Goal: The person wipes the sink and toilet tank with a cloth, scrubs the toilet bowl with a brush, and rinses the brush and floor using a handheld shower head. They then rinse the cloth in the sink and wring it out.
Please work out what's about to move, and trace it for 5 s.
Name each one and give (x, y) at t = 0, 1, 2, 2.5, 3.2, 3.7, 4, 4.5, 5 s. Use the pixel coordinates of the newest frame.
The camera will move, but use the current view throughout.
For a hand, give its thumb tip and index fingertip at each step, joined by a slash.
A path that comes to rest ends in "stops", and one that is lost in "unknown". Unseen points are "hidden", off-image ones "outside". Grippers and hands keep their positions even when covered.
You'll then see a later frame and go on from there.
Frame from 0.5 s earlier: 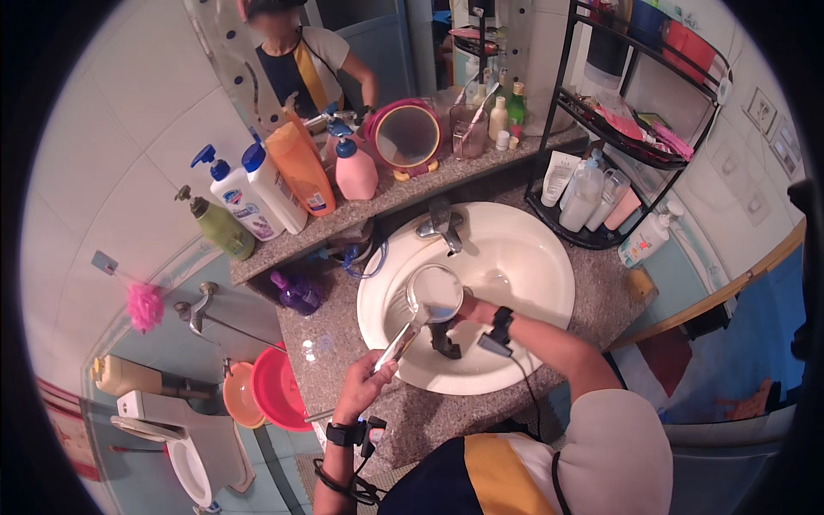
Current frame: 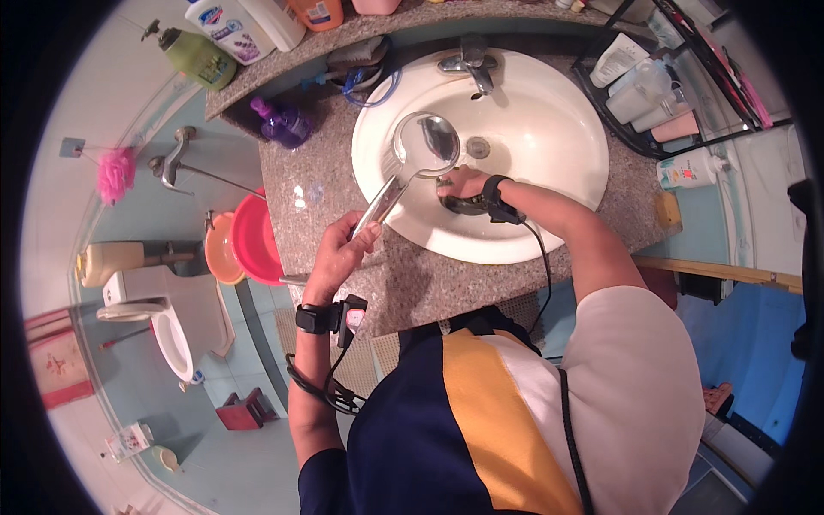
chrome handheld shower head: (411, 165) (405, 173) (400, 154) (434, 166) (431, 169) (429, 170) (421, 160) stops
dark green cloth: (461, 202) (458, 197) (452, 180) (475, 200) (477, 186) (478, 177) (482, 180) (519, 173) (522, 166)
left hand: (378, 225)/(377, 226) (374, 231)/(374, 231) (371, 204)/(373, 207) (399, 210)/(398, 216) (401, 207)/(402, 215) (406, 208)/(396, 194) (385, 187)/(384, 173) (361, 150)/(354, 143) (204, 175)/(191, 188)
right hand: (439, 192)/(444, 178) (438, 183)/(445, 184) (454, 160)/(447, 162) (450, 188)/(450, 173) (452, 197)/(446, 170) (453, 180)/(456, 177) (469, 174)/(473, 176) (533, 153)/(526, 149) (558, 157)/(563, 165)

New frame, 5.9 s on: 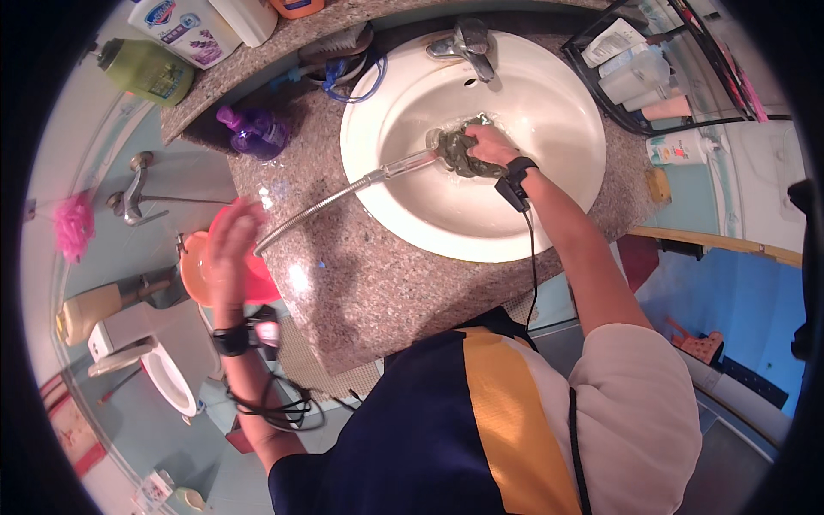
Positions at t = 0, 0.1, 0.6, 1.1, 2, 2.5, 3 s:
dark green cloth: (466, 152) (472, 151) (538, 155) (513, 162) (525, 139) (546, 144) (522, 154)
left hand: (246, 222)/(246, 202) (339, 213)/(350, 191) (493, 129)/(525, 149) (531, 157)/(526, 150) (548, 170)/(523, 126) (566, 173)/(561, 165) (554, 182)/(543, 171)
right hand: (472, 148)/(470, 133) (482, 146)/(484, 138) (576, 173)/(577, 167) (528, 131)/(524, 133) (537, 128)/(514, 115) (565, 151)/(518, 104) (506, 148)/(499, 143)

